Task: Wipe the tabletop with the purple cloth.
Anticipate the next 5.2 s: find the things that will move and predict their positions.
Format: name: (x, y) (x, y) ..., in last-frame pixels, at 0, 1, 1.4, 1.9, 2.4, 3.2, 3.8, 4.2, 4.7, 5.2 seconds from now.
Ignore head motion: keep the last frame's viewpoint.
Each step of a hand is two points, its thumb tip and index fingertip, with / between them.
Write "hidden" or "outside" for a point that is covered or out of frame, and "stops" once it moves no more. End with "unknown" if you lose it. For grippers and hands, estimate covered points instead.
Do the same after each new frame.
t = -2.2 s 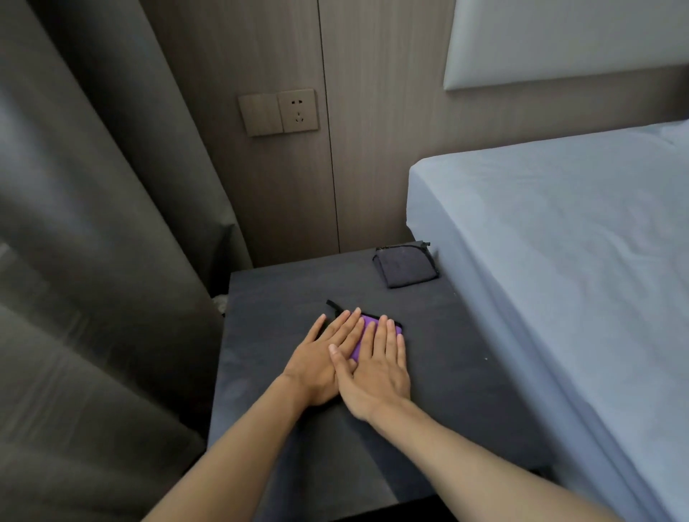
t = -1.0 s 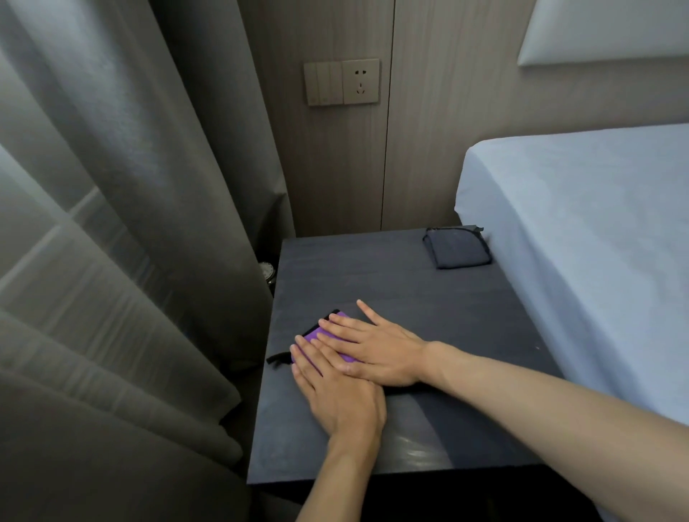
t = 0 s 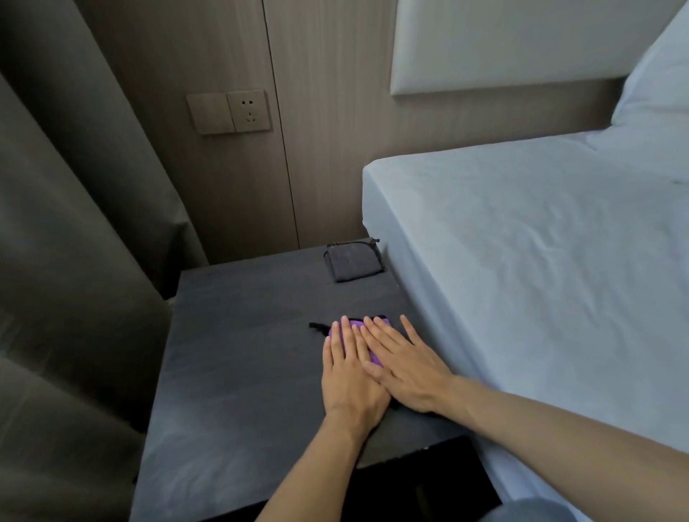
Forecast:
purple and gray cloth with black trim: (362, 344) (407, 358) (394, 371) (318, 389) (214, 410) (207, 461) (308, 437) (366, 418) (433, 400) (427, 378)
left hand: (380, 358)/(356, 323) (405, 371)/(426, 337) (384, 385)/(409, 354) (311, 401)/(326, 358) (212, 431)/(205, 385) (240, 467)/(188, 457) (334, 454)/(291, 428) (384, 437)/(348, 405) (444, 421)/(427, 368) (438, 403)/(418, 352)
right hand: (367, 361)/(361, 324) (377, 356)/(422, 360) (353, 366)/(405, 371) (276, 405)/(332, 363) (167, 449)/(210, 383) (216, 495)/(193, 447) (319, 474)/(300, 416) (374, 456)/(358, 395) (443, 404)/(432, 377) (434, 370)/(432, 357)

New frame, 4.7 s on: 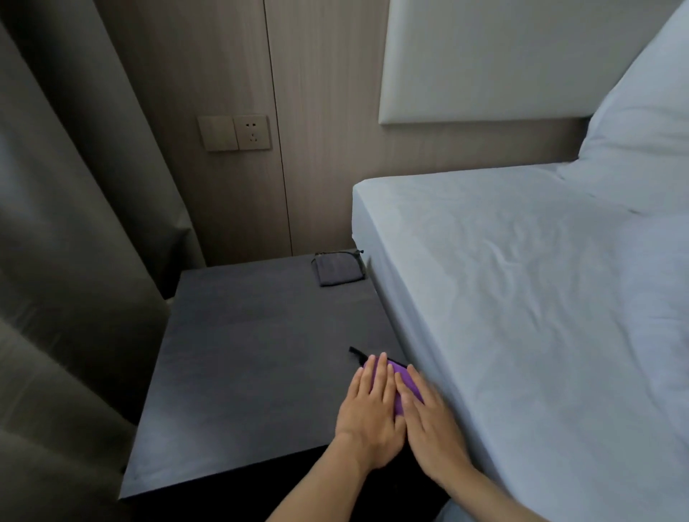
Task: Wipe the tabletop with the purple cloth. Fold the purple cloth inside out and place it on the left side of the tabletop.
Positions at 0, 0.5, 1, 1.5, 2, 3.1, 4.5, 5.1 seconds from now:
purple and gray cloth with black trim: (395, 387) (394, 372) (361, 330) (274, 202) (162, 109) (187, 101) (248, 169) (204, 110)
left hand: (403, 404)/(393, 360) (400, 391)/(387, 347) (344, 329)/(346, 307) (231, 191)/(235, 196) (108, 77)/(132, 81) (111, 101)/(166, 115) (79, 98)/(110, 113) (41, 23)/(50, 49)
right hand: (403, 390)/(398, 369) (401, 365)/(402, 355) (358, 316)/(367, 278) (285, 173)/(304, 136) (148, 109)/(166, 107) outside (346, 101)/(326, 113) (315, 0)/(319, 22)

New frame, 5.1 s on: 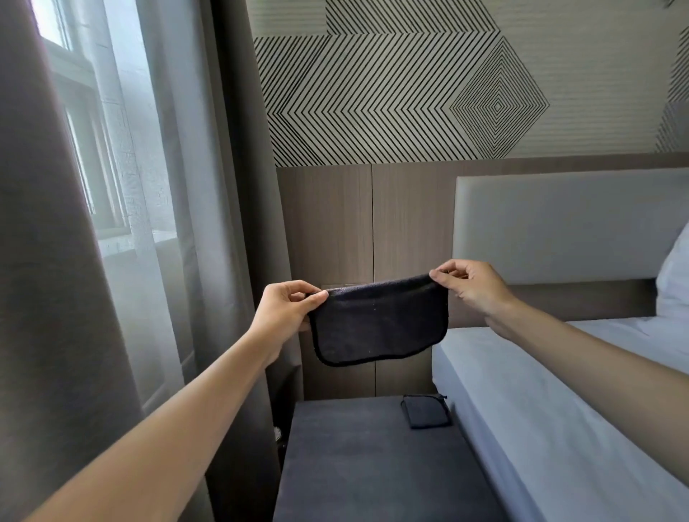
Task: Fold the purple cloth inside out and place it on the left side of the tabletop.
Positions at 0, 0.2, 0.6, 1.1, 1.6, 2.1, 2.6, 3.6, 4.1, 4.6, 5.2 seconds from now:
purple and gray cloth with black trim: (379, 320) (387, 306) (411, 355) (375, 311) (383, 304) (379, 288) (384, 288) (392, 354) (384, 403) (379, 413) (383, 419)
left hand: (327, 292)/(326, 300) (331, 287)/(336, 305) (398, 321)/(411, 324) (363, 282)/(376, 283) (361, 279)/(359, 276) (350, 269)/(349, 253) (350, 261)/(352, 261) (373, 335)/(373, 338) (366, 386)/(364, 388) (376, 396)/(362, 390) (397, 412)/(392, 394)
right hand: (431, 272)/(432, 279) (429, 248)/(435, 268) (376, 261)/(389, 272) (434, 250)/(420, 309) (401, 271)/(402, 271) (409, 267)/(410, 255) (408, 253)/(412, 253) (404, 342)/(403, 342) (396, 393)/(400, 398) (401, 388)/(407, 389) (414, 403)/(408, 392)

